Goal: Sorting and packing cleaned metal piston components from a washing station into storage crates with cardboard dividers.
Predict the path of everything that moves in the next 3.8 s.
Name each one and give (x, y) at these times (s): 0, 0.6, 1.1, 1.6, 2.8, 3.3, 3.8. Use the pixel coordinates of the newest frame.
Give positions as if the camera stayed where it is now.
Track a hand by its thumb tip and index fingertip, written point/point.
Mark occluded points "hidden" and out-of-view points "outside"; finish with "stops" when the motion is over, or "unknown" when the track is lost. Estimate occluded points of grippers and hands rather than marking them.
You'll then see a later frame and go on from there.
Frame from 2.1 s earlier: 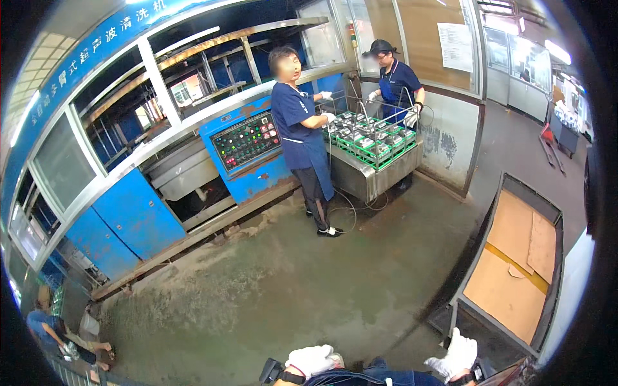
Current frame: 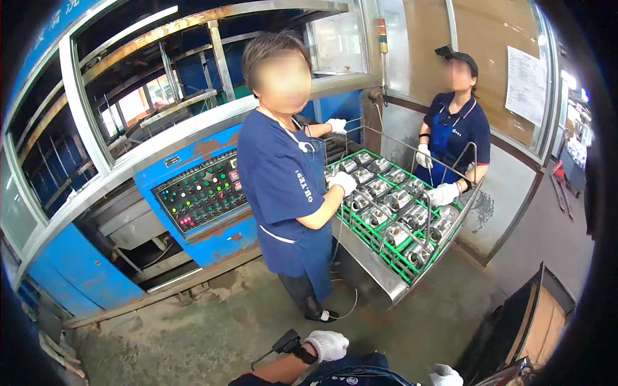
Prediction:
left hand: (343, 349)/(339, 349) (370, 344)/(363, 344) (412, 288)/(406, 254) (429, 241)/(423, 233) (436, 234)/(429, 225) (434, 234)/(429, 238) (439, 233)/(434, 237)
right hand: (437, 368)/(447, 365) (443, 334)/(459, 334) (432, 353)/(424, 363) (437, 374)/(433, 369) unknown

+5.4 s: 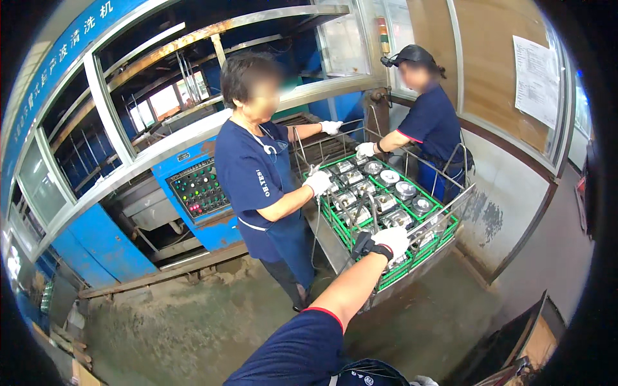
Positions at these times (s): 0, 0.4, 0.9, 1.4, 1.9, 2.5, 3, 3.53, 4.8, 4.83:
wire basket with green trays of pistons: (383, 207) (378, 204) (379, 193) (374, 193) (378, 196) (382, 194) (385, 196) (386, 194) (388, 189) (388, 189)
left hand: (406, 240)/(400, 241) (402, 242)/(395, 241) (410, 248)/(404, 249) (409, 250)/(404, 244) (402, 250)/(394, 249) (399, 252)/(392, 247) stops
right hand: (409, 384)/(412, 378) (457, 342)/(453, 341) (471, 258)/(479, 236) (427, 214)/(431, 211) (437, 207)/(441, 207) stops

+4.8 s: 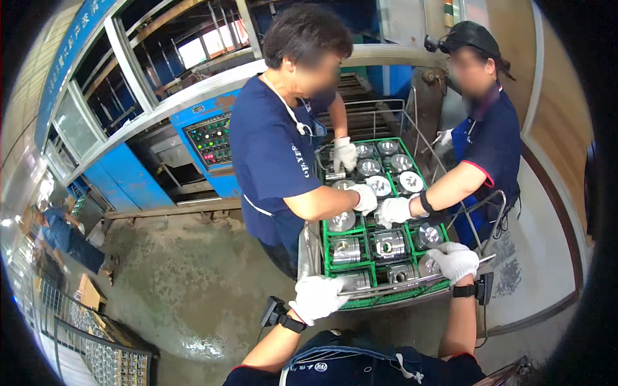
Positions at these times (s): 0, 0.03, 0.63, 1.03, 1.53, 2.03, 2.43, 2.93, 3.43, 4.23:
wire basket with green trays of pistons: (380, 212) (380, 212) (379, 210) (381, 213) (382, 216) (411, 266) (382, 217) (381, 215) (383, 213) (390, 216)
left hand: (347, 296)/(348, 283) (347, 296)/(347, 283) (348, 297)/(347, 284) (347, 296)/(346, 283) (345, 296)/(345, 276) outside/(234, 327) (194, 383)/(175, 334) (95, 355)/(80, 326) outside (376, 334)/(380, 321)

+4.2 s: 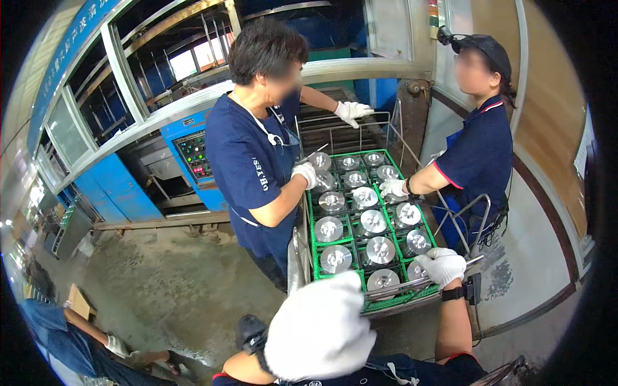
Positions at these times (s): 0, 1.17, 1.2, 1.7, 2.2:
wire basket with green trays of pistons: (372, 224) (359, 228) (360, 228) (365, 227) (369, 228)
left hand: (364, 336)/(366, 324) (361, 300)/(356, 282) (367, 301)/(365, 283) outside/(456, 380) (359, 299)/(346, 288)
right hand: (417, 258)/(426, 262) (428, 249)/(437, 252) (429, 249)/(438, 252) (430, 248)/(438, 252) (425, 253)/(435, 255)

